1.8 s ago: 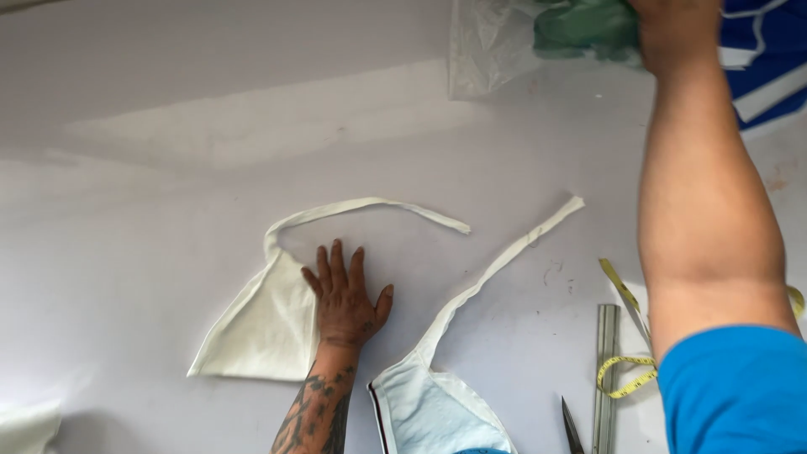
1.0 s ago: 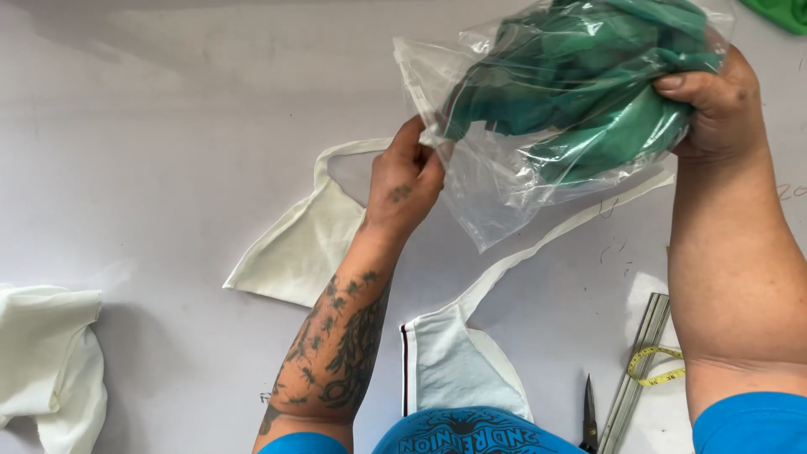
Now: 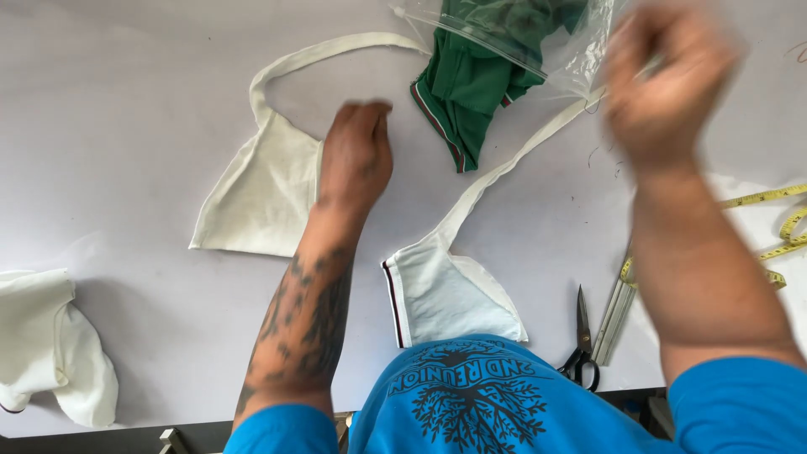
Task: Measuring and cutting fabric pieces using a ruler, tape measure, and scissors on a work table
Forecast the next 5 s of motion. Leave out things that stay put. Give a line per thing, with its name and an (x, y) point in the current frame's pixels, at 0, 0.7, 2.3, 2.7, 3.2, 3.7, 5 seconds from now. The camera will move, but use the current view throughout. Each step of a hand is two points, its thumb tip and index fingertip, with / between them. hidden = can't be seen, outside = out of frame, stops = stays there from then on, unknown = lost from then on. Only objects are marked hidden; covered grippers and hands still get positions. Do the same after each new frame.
clear plastic bag: hidden outside (464, 80) (394, 56) hidden hidden hidden
green shirt with striped cuffs: hidden (532, 37) (414, 101) (413, 97) (435, 79) (430, 118) (414, 153)
left hand: (380, 120)/(387, 103) (456, 58)/(449, 65) (315, 117)/(305, 81) (342, 126)/(334, 122) (426, 113)/(391, 80) unknown

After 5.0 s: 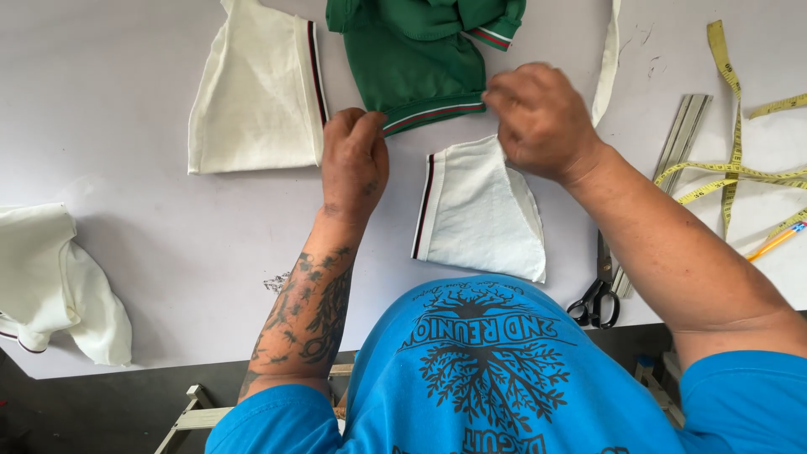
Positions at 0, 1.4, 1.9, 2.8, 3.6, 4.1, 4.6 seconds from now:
green shirt with striped cuffs: (416, 53) (409, 64) (410, 68) (429, 81) stops
yellow tape measure: (731, 170) (731, 170) (731, 170) hidden (725, 147) (726, 133) (730, 133)
left hand: (370, 128)/(382, 113) (377, 121)/(373, 110) (374, 124)/(365, 103) (397, 250)/(392, 230) (426, 191)/(417, 191) (387, 141)/(391, 142) (381, 139)/(385, 147)
right hand: (514, 102)/(490, 94) (472, 101)/(481, 81) (477, 98)/(475, 91) unknown

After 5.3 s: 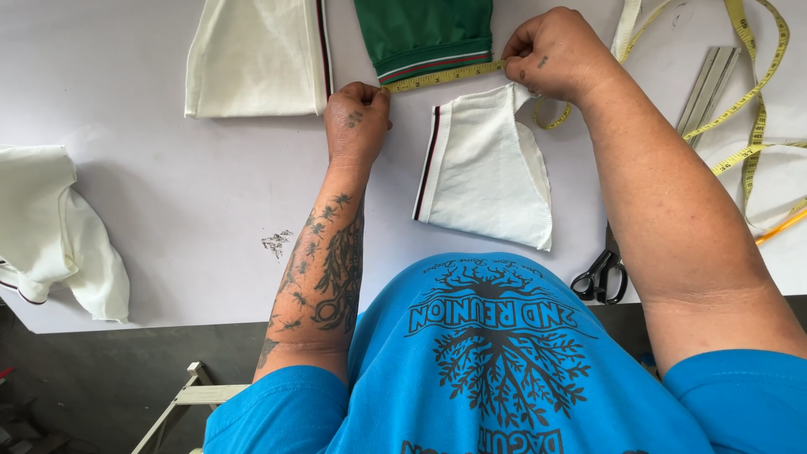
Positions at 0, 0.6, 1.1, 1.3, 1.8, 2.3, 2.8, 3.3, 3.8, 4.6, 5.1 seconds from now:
green shirt with striped cuffs: (425, 32) (425, 32) (425, 32) (425, 32) outside outside hidden hidden hidden hidden hidden
white sleeve piece with striped cuff: (255, 61) (255, 61) (255, 61) (255, 61) (255, 61) (255, 61) (255, 61) (255, 61) (255, 61) (255, 61) (284, 137)
white sleeve piece with striped cuff: (482, 173) (482, 173) (482, 173) (482, 173) (482, 173) (482, 173) (482, 173) (517, 170) (507, 223) (496, 209) (496, 209)
yellow tape measure: (754, 95) (753, 99) (777, 153) stops
left hand: (382, 90)/(385, 103) (383, 89)/(385, 104) outside outside outside unknown
right hand: (517, 69)/(501, 68) (516, 69)/(502, 68) (782, 40)/outside (542, 45)/outside outside (746, 171)/(805, 142) (759, 245)/(790, 235) (615, 273)/(634, 255) (575, 263)/(599, 235) (466, 297)/(457, 268) (529, 243)/(542, 214)

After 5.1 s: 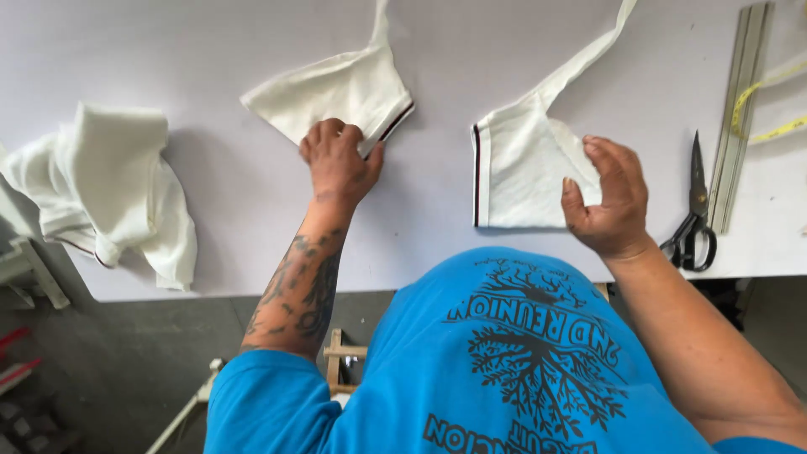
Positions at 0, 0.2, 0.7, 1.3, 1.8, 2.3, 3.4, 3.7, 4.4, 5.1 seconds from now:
white sleeve piece with striped cuff: (338, 95) (323, 117) (337, 132) (337, 132) (337, 132) (334, 123) (339, 152) (366, 171) (443, 305) (538, 428)
black tailor's scissors: (696, 212) (696, 212) (691, 212) (633, 185) (597, 144) (478, 131) (700, 287) stops
white fabric strips: hidden hidden hidden hidden (623, 36) (623, 36) (713, 334) outside hidden hidden
left hand: (389, 143)/(368, 136) (408, 151)/(396, 118) (505, 192)/(511, 158) (503, 200)/(504, 162) (481, 203)/(474, 170) (412, 171)/(394, 155) (434, 200)/(429, 166) (402, 202)/(395, 186) (401, 265)/(422, 260) (508, 356)/(460, 357)
right hand: (576, 181)/(593, 149) (691, 172)/(702, 160) (691, 239)/(715, 225) (647, 210)/(643, 183) (606, 169)/(603, 134) (502, 174)/(504, 131) (762, 348)/(746, 333) outside (451, 273)/(443, 237) (552, 355)/(568, 304)

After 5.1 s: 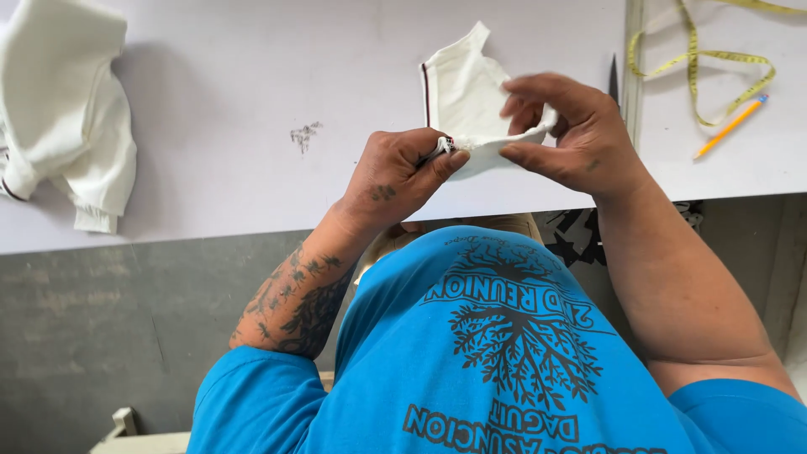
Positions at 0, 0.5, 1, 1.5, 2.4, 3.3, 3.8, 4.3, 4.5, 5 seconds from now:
white sleeve piece with striped cuff: (494, 154) (560, 205) (580, 164) (633, 199) (492, 126) (478, 99) (477, 106) (483, 107) (486, 109) (477, 93)
left hand: (463, 154)/(419, 172) (525, 176)/(484, 180) (472, 165)/(479, 143) (585, 181)/(598, 108) (450, 126)/(440, 105) (428, 108)/(431, 111) (425, 108)/(425, 115) (425, 106)/(425, 113) (425, 105)/(425, 113) (410, 76)/(414, 86)
right hand: (502, 154)/(511, 82) (538, 185)/(545, 147) (671, 113)/(662, 117) (653, 148)/(658, 139) (525, 167)/(517, 147) (531, 121)/(527, 104) (528, 122)/(526, 102) (536, 134)/(540, 109) (538, 137)/(540, 118) (466, 138)/(466, 118)

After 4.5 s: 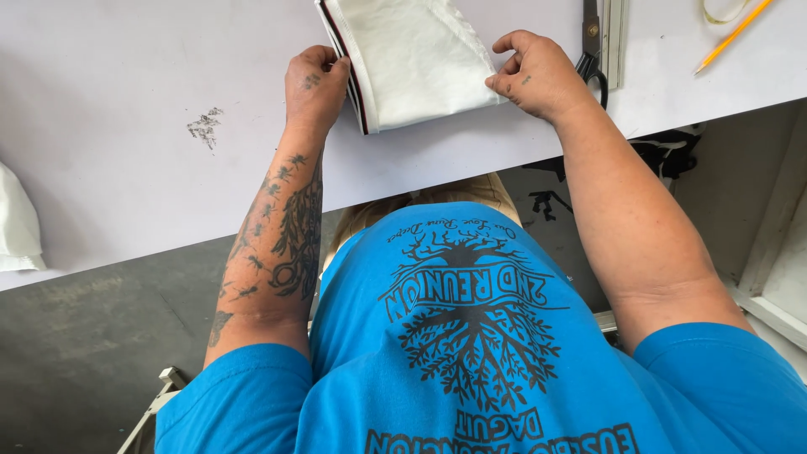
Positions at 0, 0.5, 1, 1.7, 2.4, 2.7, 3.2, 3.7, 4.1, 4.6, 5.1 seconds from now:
white sleeve piece with striped cuff: (414, 63) (403, 41) (391, 42) (406, 49) (412, 42) (409, 45) (407, 46) (403, 47) (407, 57) (410, 39) (425, 40)
left hand: (342, 60)/(345, 70) (308, 25)/(320, 38) (363, 79)/(344, 85) (359, 85)/(344, 88) (370, 65)/(363, 90) (352, 70)/(359, 88) (361, 75)/(359, 80) (348, 75)/(351, 91) (360, 93)/(354, 106) (380, 85)/(376, 54) (443, 79)/(415, 10)
right hand: (491, 82)/(494, 53) (394, 109)/(389, 81) (412, 54)/(398, 46) (454, 43)/(463, 32) (462, 44)/(472, 44) (467, 46)/(478, 41) (465, 53)/(470, 32) (457, 40)/(461, 25) (457, 39)/(459, 24) (535, 35)/(532, 25) (514, 79)/(509, 85)

